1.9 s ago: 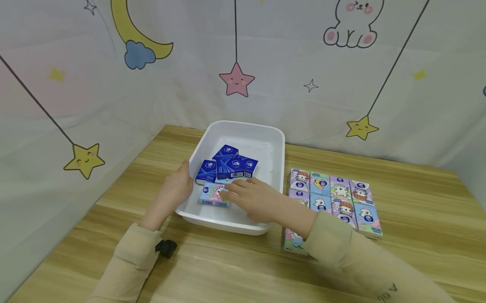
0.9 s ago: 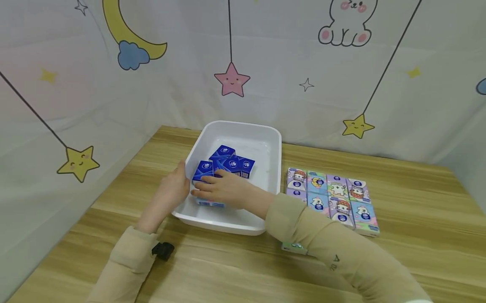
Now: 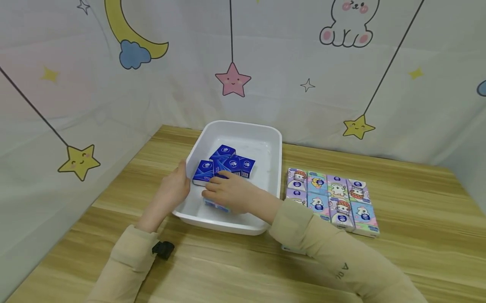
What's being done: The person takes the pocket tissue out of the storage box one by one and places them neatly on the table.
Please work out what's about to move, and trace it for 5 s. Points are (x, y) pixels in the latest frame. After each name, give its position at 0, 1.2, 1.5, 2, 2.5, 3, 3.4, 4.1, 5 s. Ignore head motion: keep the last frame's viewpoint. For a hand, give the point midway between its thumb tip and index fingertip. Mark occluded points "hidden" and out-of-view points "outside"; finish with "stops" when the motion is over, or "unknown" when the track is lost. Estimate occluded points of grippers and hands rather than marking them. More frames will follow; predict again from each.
pastel tissue pack with pink cartoon animal: (217, 204) (251, 201) (264, 201) (290, 203) (310, 213) (332, 228) (348, 236) (348, 241) (348, 241)
right hand: (210, 199) (241, 199) (253, 199) (276, 201) (295, 211) (316, 225) (331, 233) (333, 239) (332, 240)

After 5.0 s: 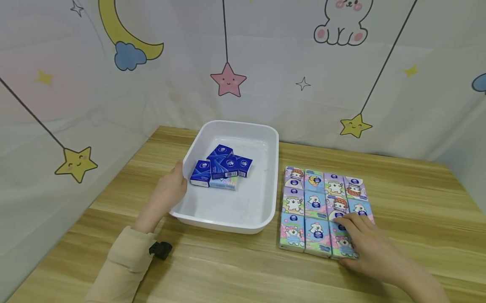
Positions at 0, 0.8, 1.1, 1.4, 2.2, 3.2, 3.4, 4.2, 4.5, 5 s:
pastel tissue pack with pink cartoon animal: (343, 238) (337, 251) stops
right hand: (329, 237) (314, 222) (303, 209) (290, 196) (254, 173) (222, 168) (219, 169) unknown

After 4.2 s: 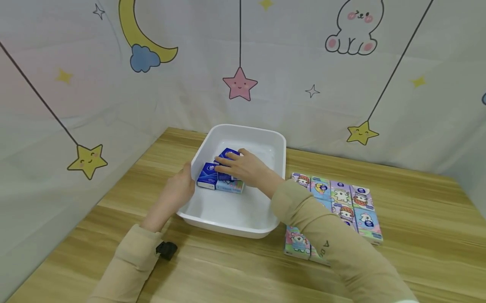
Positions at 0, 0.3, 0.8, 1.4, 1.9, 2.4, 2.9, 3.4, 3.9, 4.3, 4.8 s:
dark blue tissue pack: (231, 172) (231, 173) (235, 175) (241, 181) (254, 190) (275, 200) (296, 215) (324, 231) (353, 243) (373, 254) (384, 258)

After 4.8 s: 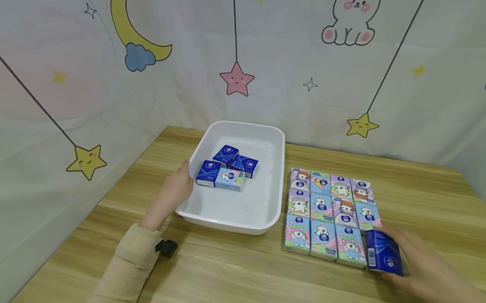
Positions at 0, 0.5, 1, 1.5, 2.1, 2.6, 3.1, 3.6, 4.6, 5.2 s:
dark blue tissue pack: (384, 252) (377, 250) (376, 248) (377, 250) (376, 249) (374, 254) stops
right hand: (370, 246) (365, 250) (362, 248) (361, 249) (361, 248) (350, 240) (330, 218) (304, 199) (257, 170) (247, 166)

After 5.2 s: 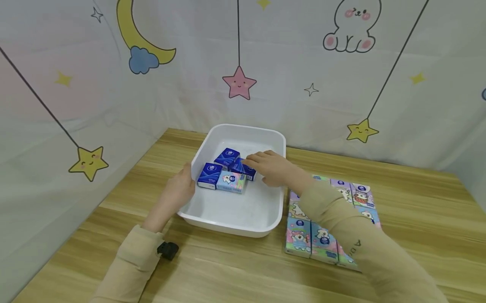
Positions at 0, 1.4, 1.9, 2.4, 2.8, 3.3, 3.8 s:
dark blue tissue pack: (244, 168) (250, 176) (256, 180) (258, 184) (268, 194) (294, 228) (303, 255)
right hand: (248, 169) (245, 174) (249, 178) (251, 184) (259, 194) (283, 226) (291, 251)

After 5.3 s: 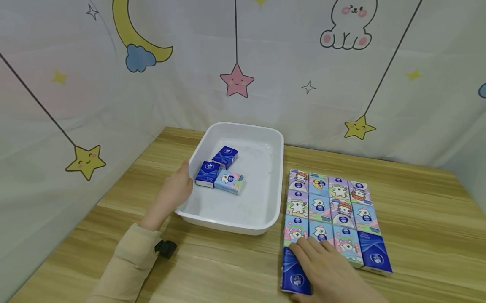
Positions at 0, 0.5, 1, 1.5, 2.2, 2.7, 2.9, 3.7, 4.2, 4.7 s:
light blue tissue pack with white cartoon animal: (229, 182) (229, 182) (229, 182) (229, 182) (229, 182) (229, 182) (228, 183) (230, 188) (236, 192) (251, 192)
right hand: (282, 267) (282, 267) (279, 265) (271, 224) (244, 184) (229, 179) (226, 181) (229, 186) (232, 190) (245, 192)

